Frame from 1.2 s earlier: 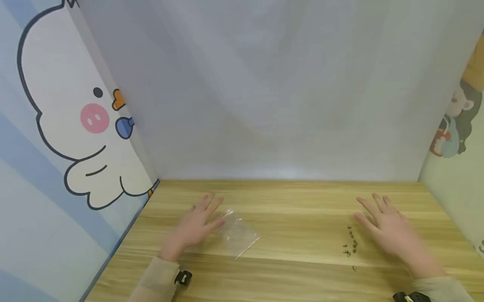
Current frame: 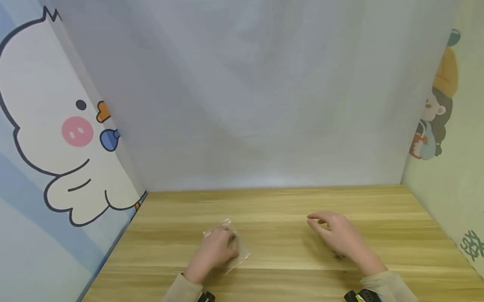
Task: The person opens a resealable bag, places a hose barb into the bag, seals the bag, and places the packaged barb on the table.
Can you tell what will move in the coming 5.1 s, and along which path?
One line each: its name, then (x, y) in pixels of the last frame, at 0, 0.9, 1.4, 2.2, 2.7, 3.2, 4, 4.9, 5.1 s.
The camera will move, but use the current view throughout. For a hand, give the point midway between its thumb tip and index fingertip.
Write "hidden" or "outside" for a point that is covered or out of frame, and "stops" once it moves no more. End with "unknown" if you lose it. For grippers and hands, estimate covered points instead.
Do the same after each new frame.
clear resealable plastic bag: (231, 246) (256, 253) (263, 259) (262, 258) stops
left hand: (234, 240) (255, 254) (265, 259) (260, 257) (262, 250) (265, 253) (259, 257) (264, 247) (264, 246)
right hand: (300, 214) (281, 236) (279, 252) (278, 251) (279, 254) (276, 254) (272, 254) (269, 252) (267, 251)

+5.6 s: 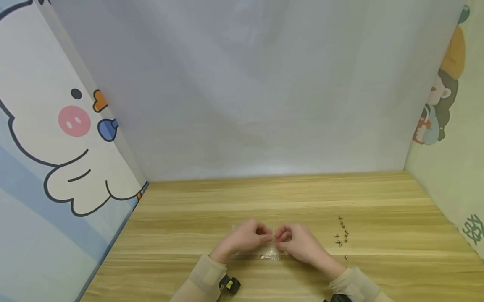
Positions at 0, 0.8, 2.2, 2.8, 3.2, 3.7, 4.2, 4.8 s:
left hand: (268, 234) (267, 237) (270, 239) (269, 239) (268, 238) (265, 239) (265, 247) (261, 244)

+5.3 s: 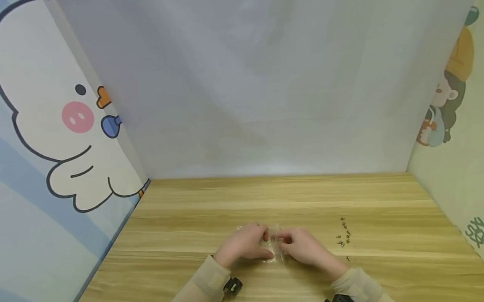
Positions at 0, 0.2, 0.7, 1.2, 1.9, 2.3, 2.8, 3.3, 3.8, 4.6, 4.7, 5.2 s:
right hand: (269, 234) (271, 235) (269, 237) (268, 237) (269, 243) (270, 247) (270, 241) (266, 243) (267, 245) (270, 249) (272, 249) (281, 238)

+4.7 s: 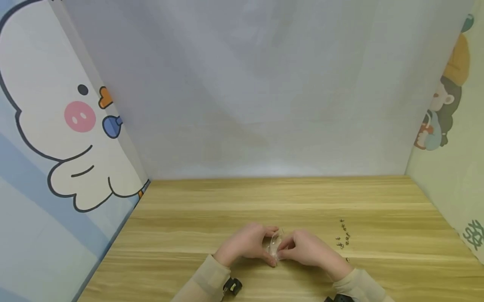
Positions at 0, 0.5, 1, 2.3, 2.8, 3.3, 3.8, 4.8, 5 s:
small dark metal hose barb: (347, 259) (347, 259) (347, 259) (348, 262) (348, 262) (348, 263) (341, 262) (304, 249) (297, 249)
right hand: (272, 250) (281, 239) (319, 241) (339, 258) (339, 258) (339, 258) (333, 256) (298, 245) (292, 244)

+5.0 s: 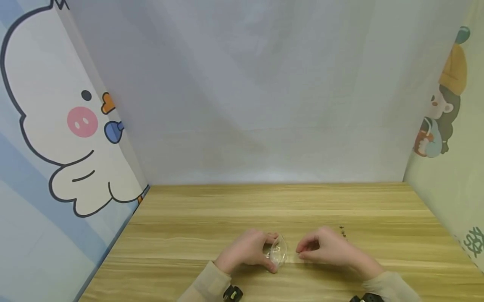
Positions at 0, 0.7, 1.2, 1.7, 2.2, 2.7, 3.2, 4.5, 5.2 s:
small dark metal hose barb: (298, 255) (282, 249) (281, 249) (281, 255) (277, 258) stops
right hand: (293, 250) (277, 245) (277, 244) (276, 244) (279, 242) (315, 237) (338, 243) (340, 248) (340, 249)

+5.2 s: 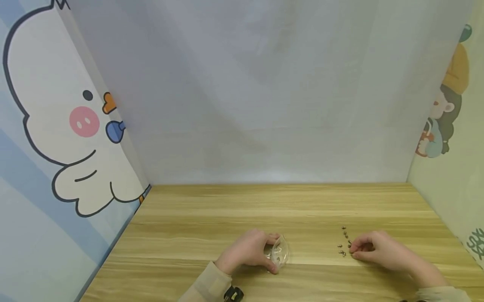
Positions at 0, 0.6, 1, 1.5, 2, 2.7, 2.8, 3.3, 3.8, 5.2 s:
small dark metal hose barb: (352, 253) (344, 252) (321, 249) (294, 249) (281, 250) (280, 259) stops
right hand: (341, 249) (336, 248) (313, 245) (289, 245) (276, 245) (277, 243) (277, 243) (279, 243) (295, 239) (344, 235)

